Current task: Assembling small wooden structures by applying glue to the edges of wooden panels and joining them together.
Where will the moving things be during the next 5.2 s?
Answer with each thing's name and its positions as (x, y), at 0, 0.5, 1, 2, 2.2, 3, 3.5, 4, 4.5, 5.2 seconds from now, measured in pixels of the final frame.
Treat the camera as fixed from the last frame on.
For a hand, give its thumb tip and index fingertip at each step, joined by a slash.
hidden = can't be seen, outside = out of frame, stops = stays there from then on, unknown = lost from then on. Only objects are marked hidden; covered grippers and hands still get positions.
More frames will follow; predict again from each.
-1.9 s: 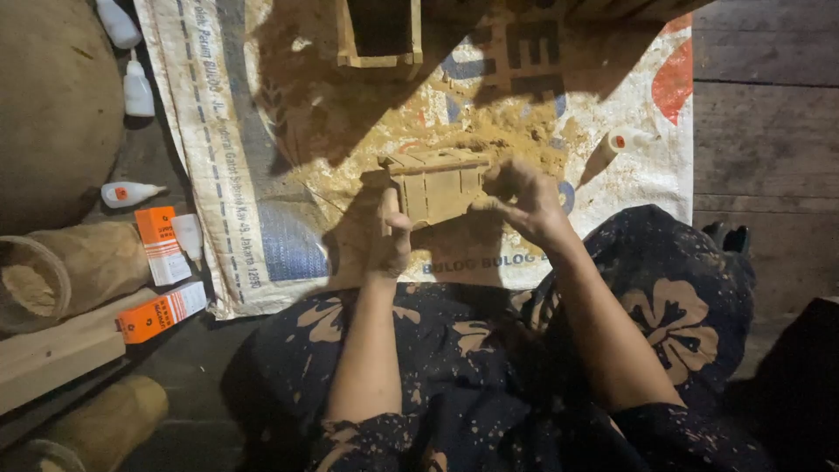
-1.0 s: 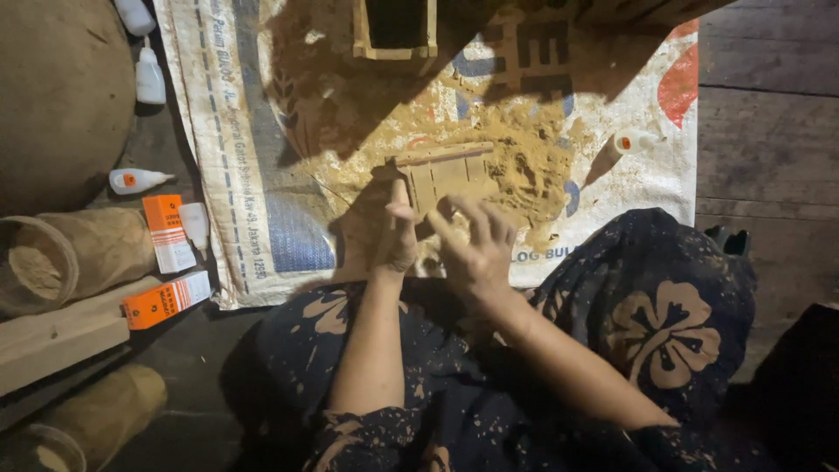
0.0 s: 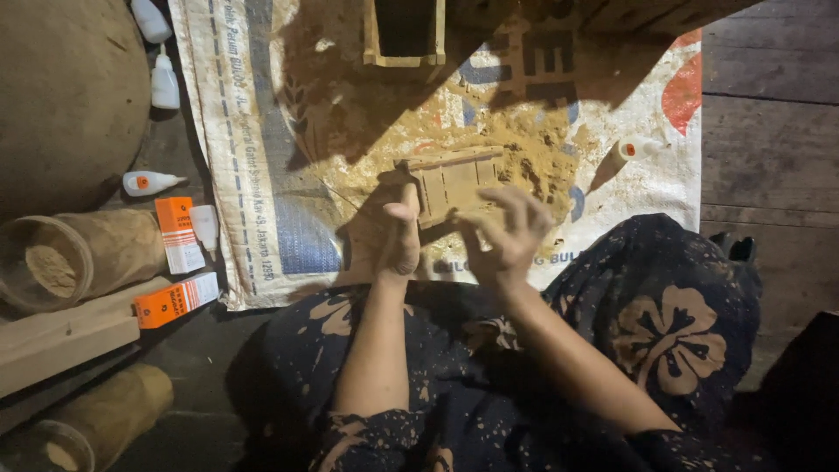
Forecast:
left hand: (429, 207)/(426, 177) (424, 204)/(440, 167) (413, 208)/(429, 167) (408, 200)/(418, 170) (406, 200)/(420, 164) (401, 203)/(412, 178) (377, 193)/(409, 176) (422, 198)/(423, 177) (404, 203)/(404, 183) (417, 195)/(424, 166)
right hand: (459, 209)/(469, 222) (424, 246)/(424, 223) (434, 239)/(439, 213) (508, 193)/(509, 202) (474, 205)/(474, 208) (511, 203)/(511, 200) (511, 206)/(514, 197) (494, 207)/(508, 182) (528, 202)/(530, 193) (499, 214)/(512, 190)

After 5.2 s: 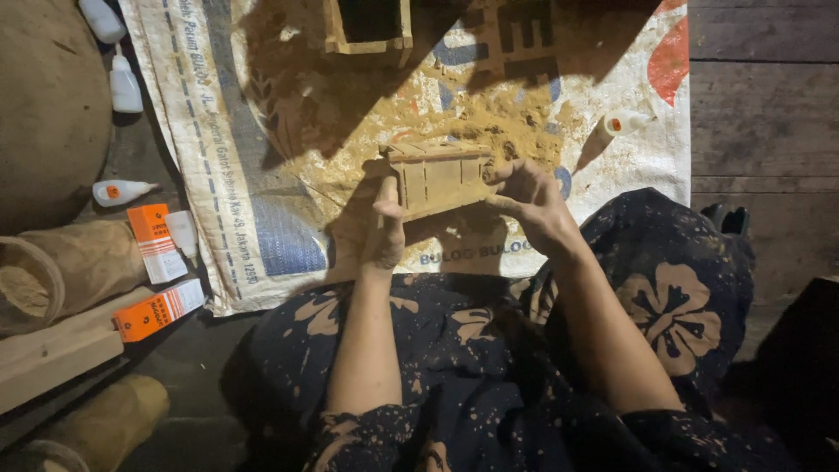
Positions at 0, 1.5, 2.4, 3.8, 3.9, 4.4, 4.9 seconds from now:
left hand: (395, 189)/(402, 157) (386, 205)/(399, 167) (398, 205)/(401, 177) (376, 206)/(396, 170) (378, 205)/(404, 171) (383, 209)/(395, 176) (385, 206)/(387, 171)
right hand: (482, 203)/(494, 177) (466, 200)/(484, 171) (518, 187)/(516, 181) (472, 202)/(489, 179) (470, 202)/(486, 178) (471, 206)/(486, 173) (475, 198)/(488, 171)

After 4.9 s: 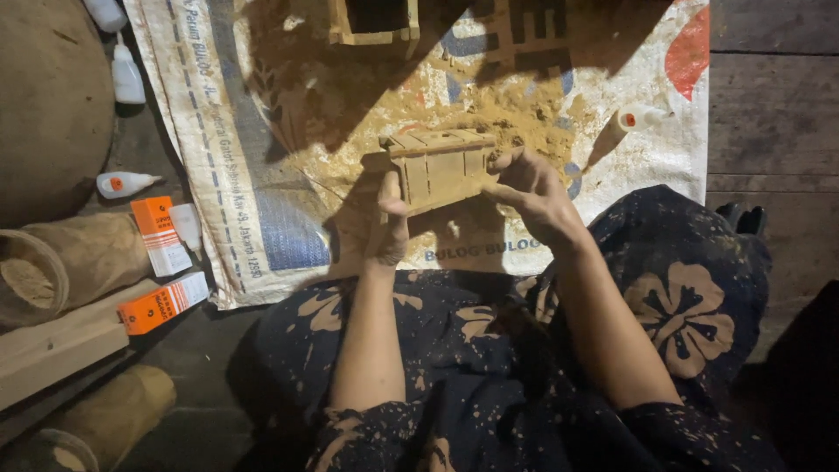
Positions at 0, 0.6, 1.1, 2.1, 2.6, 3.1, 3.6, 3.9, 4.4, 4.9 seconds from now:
left hand: (390, 203)/(393, 166) (393, 196)/(398, 163) (388, 204)/(400, 155) (385, 189)/(383, 165) (387, 194)/(402, 160) (383, 196)/(402, 154) (397, 194)/(409, 153) (391, 192)/(415, 137) (410, 186)/(415, 156) (401, 188)/(419, 154)
right hand: (483, 195)/(496, 168) (488, 176)/(493, 189) (454, 213)/(444, 203) (510, 184)/(515, 185) (461, 189)/(465, 200) (418, 230)/(414, 211) (428, 233)/(423, 213) (418, 233)/(414, 211) (529, 198)/(526, 194) (459, 199)/(464, 206)

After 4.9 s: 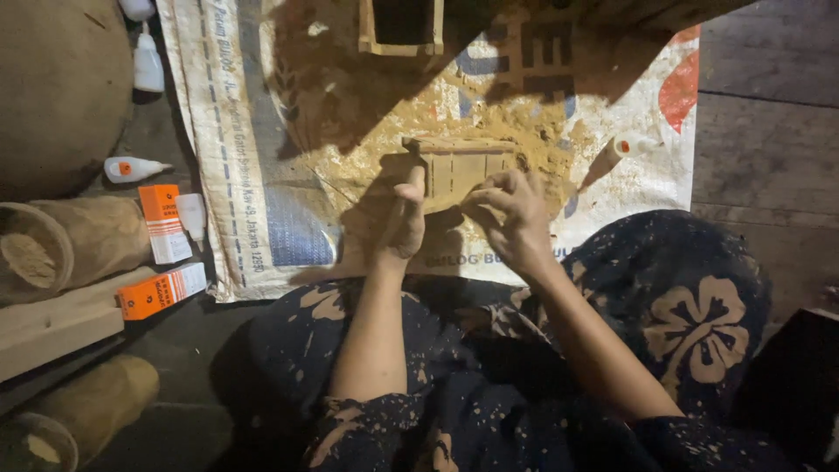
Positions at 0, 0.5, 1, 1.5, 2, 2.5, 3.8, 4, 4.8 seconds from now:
right hand: (467, 205)/(471, 211) (457, 187)/(480, 154) (460, 199)/(475, 150) (516, 162)/(534, 153) (537, 192)/(536, 183) (504, 182)/(514, 168) (489, 194)/(482, 194) (495, 200)/(488, 197) (529, 206)/(522, 204)

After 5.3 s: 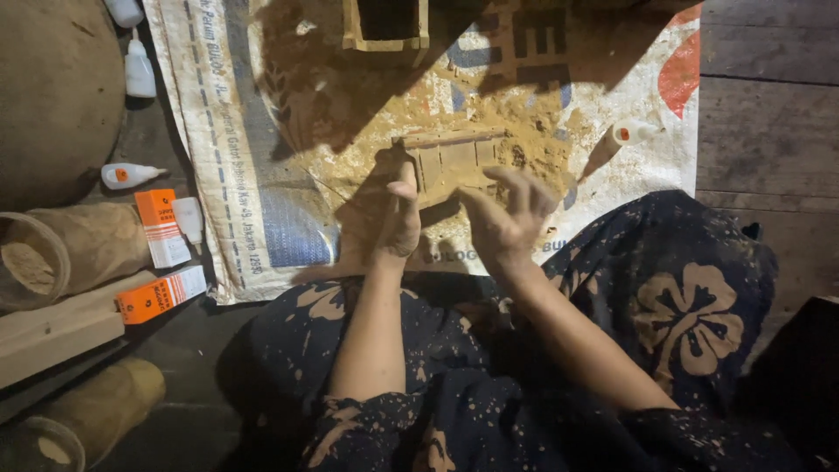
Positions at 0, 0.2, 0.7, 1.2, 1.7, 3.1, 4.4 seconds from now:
white glue bottle: (633, 132) (633, 132) (633, 132) (633, 132) (624, 137) (453, 232) (443, 233)
left hand: (404, 186)/(407, 160) (401, 193)/(409, 159) (395, 191)/(411, 154) (395, 172)/(412, 154) (394, 194)/(411, 180) (385, 173)/(418, 138) (404, 177)/(429, 145)
right hand: (471, 188)/(469, 195) (470, 201)/(454, 198) (470, 205)/(444, 197) (593, 173)/(629, 162) (602, 146)/(605, 152) (472, 236)/(466, 227) (456, 231)/(457, 240)

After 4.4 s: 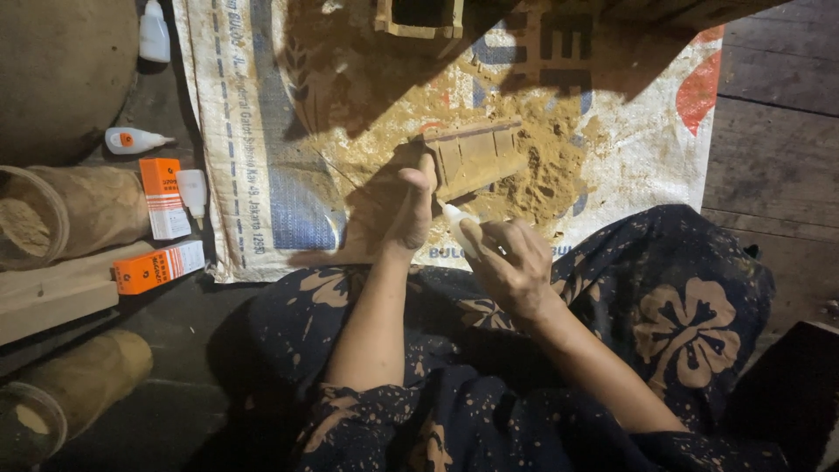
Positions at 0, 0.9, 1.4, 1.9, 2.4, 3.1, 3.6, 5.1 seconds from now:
white glue bottle: (463, 226) (471, 222) (482, 219) (491, 213) (500, 208) (512, 206) (514, 203) (542, 193)
left hand: (424, 167)/(448, 138) (410, 162)/(447, 146) (414, 164)/(449, 143) (416, 166)/(453, 139) (423, 162)/(433, 142) (420, 175)/(427, 173) (424, 179)/(434, 162) (420, 184)/(430, 145)
right hand: (472, 226)/(473, 235) (485, 228)/(484, 233) (488, 223)/(489, 229) (499, 225)/(495, 217) (507, 218)/(504, 212) (515, 213)/(512, 206) (519, 212)/(517, 204) (545, 201)/(543, 188)

